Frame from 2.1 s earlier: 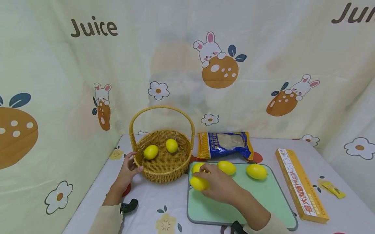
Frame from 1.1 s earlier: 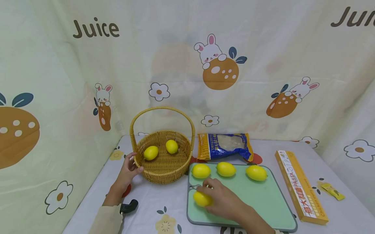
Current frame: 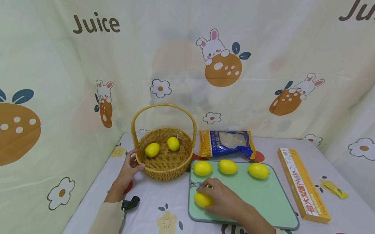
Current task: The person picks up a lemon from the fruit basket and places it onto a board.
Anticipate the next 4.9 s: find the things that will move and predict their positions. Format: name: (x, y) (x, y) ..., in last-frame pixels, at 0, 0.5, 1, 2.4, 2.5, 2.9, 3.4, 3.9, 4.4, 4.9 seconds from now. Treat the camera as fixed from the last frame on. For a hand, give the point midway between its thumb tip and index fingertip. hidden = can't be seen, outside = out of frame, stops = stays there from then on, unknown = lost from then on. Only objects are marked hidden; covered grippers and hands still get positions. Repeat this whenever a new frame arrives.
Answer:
right hand: (206, 198) (206, 197) (206, 193) (195, 160) (192, 159) (186, 153) (180, 149) (177, 149) (175, 150) (173, 150)

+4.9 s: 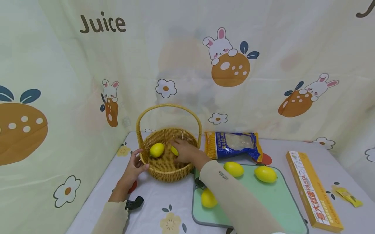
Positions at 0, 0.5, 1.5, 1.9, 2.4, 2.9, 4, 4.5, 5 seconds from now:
yellow lemon: (175, 150) (175, 154) (175, 155) (177, 155) (185, 156) (194, 160) (221, 178) (232, 190) (239, 197)
right hand: (178, 151) (181, 152) (182, 153) (183, 153) (190, 156) (199, 159) (225, 177) (234, 189) (241, 195)

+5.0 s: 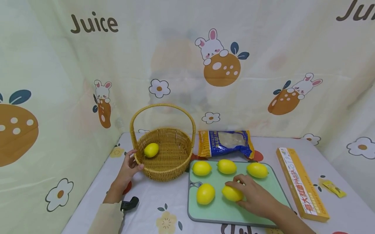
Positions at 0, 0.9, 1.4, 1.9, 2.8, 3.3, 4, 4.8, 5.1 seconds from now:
right hand: (234, 191) (236, 195) (233, 193) (223, 187) (194, 159) (181, 154) (168, 153) (160, 155) (159, 156)

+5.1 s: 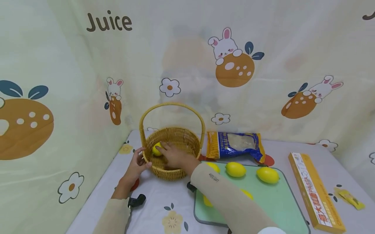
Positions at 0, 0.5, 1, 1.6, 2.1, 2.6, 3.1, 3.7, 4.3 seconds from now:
yellow lemon: (158, 149) (161, 150) (162, 155) (157, 158) (159, 159) (167, 158) (176, 157) (186, 153) (203, 157)
right hand: (167, 155) (169, 152) (167, 154) (166, 156) (166, 158) (172, 156) (181, 155) (189, 152) (207, 157)

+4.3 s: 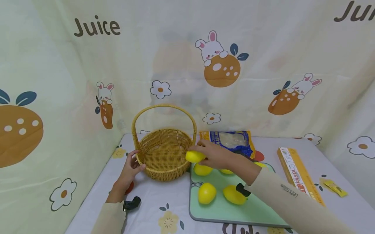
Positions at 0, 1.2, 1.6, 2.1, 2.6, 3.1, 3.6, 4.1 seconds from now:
yellow lemon: (195, 156) (231, 170) (244, 175) (258, 179) (264, 187) (268, 196) stops
right hand: (199, 156) (234, 170) (246, 175) (259, 178) (264, 187) (268, 195) (269, 196) (265, 193)

